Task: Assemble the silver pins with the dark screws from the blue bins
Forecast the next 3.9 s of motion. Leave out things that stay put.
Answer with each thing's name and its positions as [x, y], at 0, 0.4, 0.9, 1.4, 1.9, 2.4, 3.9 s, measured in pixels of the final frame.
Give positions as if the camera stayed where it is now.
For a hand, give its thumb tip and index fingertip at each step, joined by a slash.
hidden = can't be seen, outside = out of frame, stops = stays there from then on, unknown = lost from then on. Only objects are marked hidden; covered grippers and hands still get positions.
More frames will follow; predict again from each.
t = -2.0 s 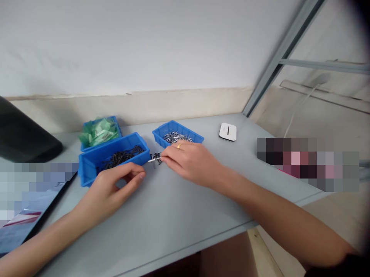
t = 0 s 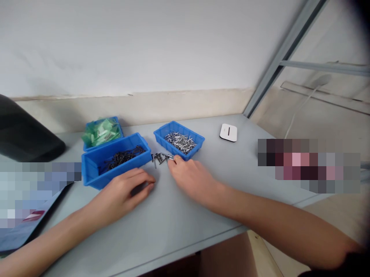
left hand: [152, 185]/[154, 188] [149, 178]/[151, 174] [148, 182]/[149, 185] [149, 181]/[149, 181] [147, 179]/[148, 179] [146, 175]/[148, 177] [151, 180]/[153, 183]
right hand: [183, 169]/[175, 170] [167, 175]/[163, 180] [156, 180]/[161, 180] [159, 177]/[164, 179] [158, 177]/[164, 178] [154, 181]/[161, 179] [157, 182]/[155, 180]

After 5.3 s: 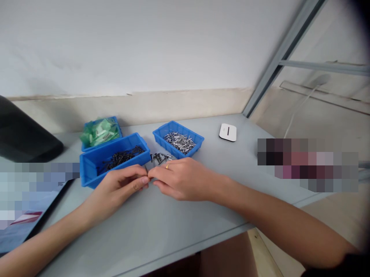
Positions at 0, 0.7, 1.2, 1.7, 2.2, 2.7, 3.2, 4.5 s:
left hand: [148, 178]/[149, 186] [148, 179]/[149, 187] [148, 179]/[149, 187] [151, 185]/[153, 191] [148, 180]/[150, 186] stops
right hand: [156, 183]/[154, 181] [157, 183]/[155, 181] [157, 183]/[155, 181] [158, 180]/[151, 176] [159, 176]/[161, 178] [159, 177]/[161, 179] [159, 175]/[161, 175] [155, 180]/[155, 177]

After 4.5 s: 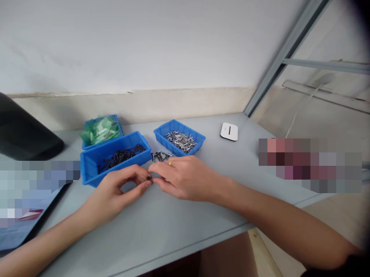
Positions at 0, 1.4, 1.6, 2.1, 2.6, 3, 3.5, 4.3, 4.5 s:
dark screw: [150, 178] [152, 182] [152, 182] [152, 179] [153, 179] [154, 180] [155, 180] [152, 177] [152, 185]
left hand: [148, 181]/[148, 185] [150, 183]/[152, 188] [151, 183]/[153, 189] [151, 180]/[155, 182] [153, 183]/[151, 192] [153, 186]/[155, 191] [152, 184]/[154, 187] [147, 176]/[150, 180] [149, 181]/[149, 188]
right hand: [157, 179]/[156, 176] [160, 181]/[155, 181] [160, 181]/[155, 181] [157, 180]/[158, 179] [155, 184]/[159, 183] [159, 180]/[154, 180] [163, 174]/[164, 177] [154, 180]/[158, 177] [156, 179]/[149, 176]

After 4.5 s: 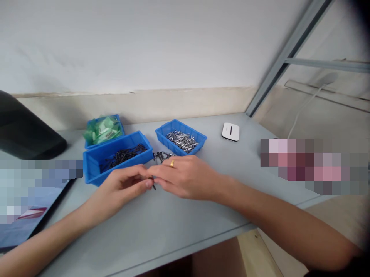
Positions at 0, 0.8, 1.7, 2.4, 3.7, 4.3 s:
dark screw: [154, 185] [153, 195] [155, 171] [154, 193] hidden hidden
left hand: [151, 180]/[151, 187] [156, 189]/[150, 197] [149, 174]/[151, 180] [152, 193]/[154, 199] [152, 181]/[156, 172] [151, 177]/[154, 179]
right hand: [158, 178]/[151, 176] [157, 188]/[148, 191] [159, 175]/[159, 174] [159, 185]/[149, 188] [172, 167]/[164, 173] [164, 171]/[153, 174]

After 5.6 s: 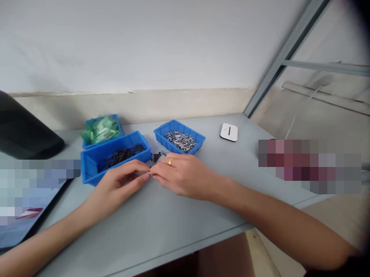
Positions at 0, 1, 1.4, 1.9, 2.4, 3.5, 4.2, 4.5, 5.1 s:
silver pin: [151, 174] [150, 174] [145, 171] [143, 170] [149, 177] [149, 168] [141, 171] [143, 171] [150, 176]
left hand: [148, 175]/[153, 179] [149, 176]/[149, 181] [146, 174]/[147, 174] [145, 173]/[146, 173] [150, 176]/[149, 181] [147, 174]/[146, 177] [146, 174]/[146, 175] [147, 175]/[147, 177] [148, 178]/[148, 180]
right hand: [156, 176]/[155, 177] [160, 170]/[157, 174] [158, 171]/[163, 175] [155, 172]/[161, 174] [158, 173]/[151, 173] [157, 170]/[157, 167] [160, 174]/[163, 179] [156, 175]/[160, 175] [153, 180]/[160, 180]

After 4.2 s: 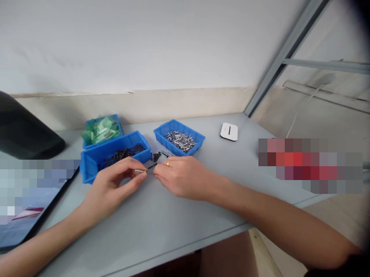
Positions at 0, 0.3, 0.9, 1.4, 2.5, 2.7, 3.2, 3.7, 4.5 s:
silver pin: [142, 171] [143, 171] [150, 176] [146, 173] [177, 133] hidden hidden hidden hidden
silver pin: hidden hidden hidden hidden [177, 174] [177, 174] [174, 175] [170, 175] [165, 167]
left hand: [146, 174]/[146, 174] [147, 175]/[147, 177] [148, 177]/[149, 180] [149, 175]/[150, 177] [148, 176]/[153, 167] [148, 179]/[154, 169] [146, 176]/[149, 173] [145, 177]/[151, 171] [148, 174]/[147, 174]
right hand: [160, 174]/[163, 179] [156, 174]/[161, 175] [153, 179]/[161, 180] [158, 173]/[159, 175] [182, 135]/[183, 136] [175, 143]/[174, 141] [170, 172]/[167, 175] [191, 178]/[184, 183] [168, 172]/[170, 170]

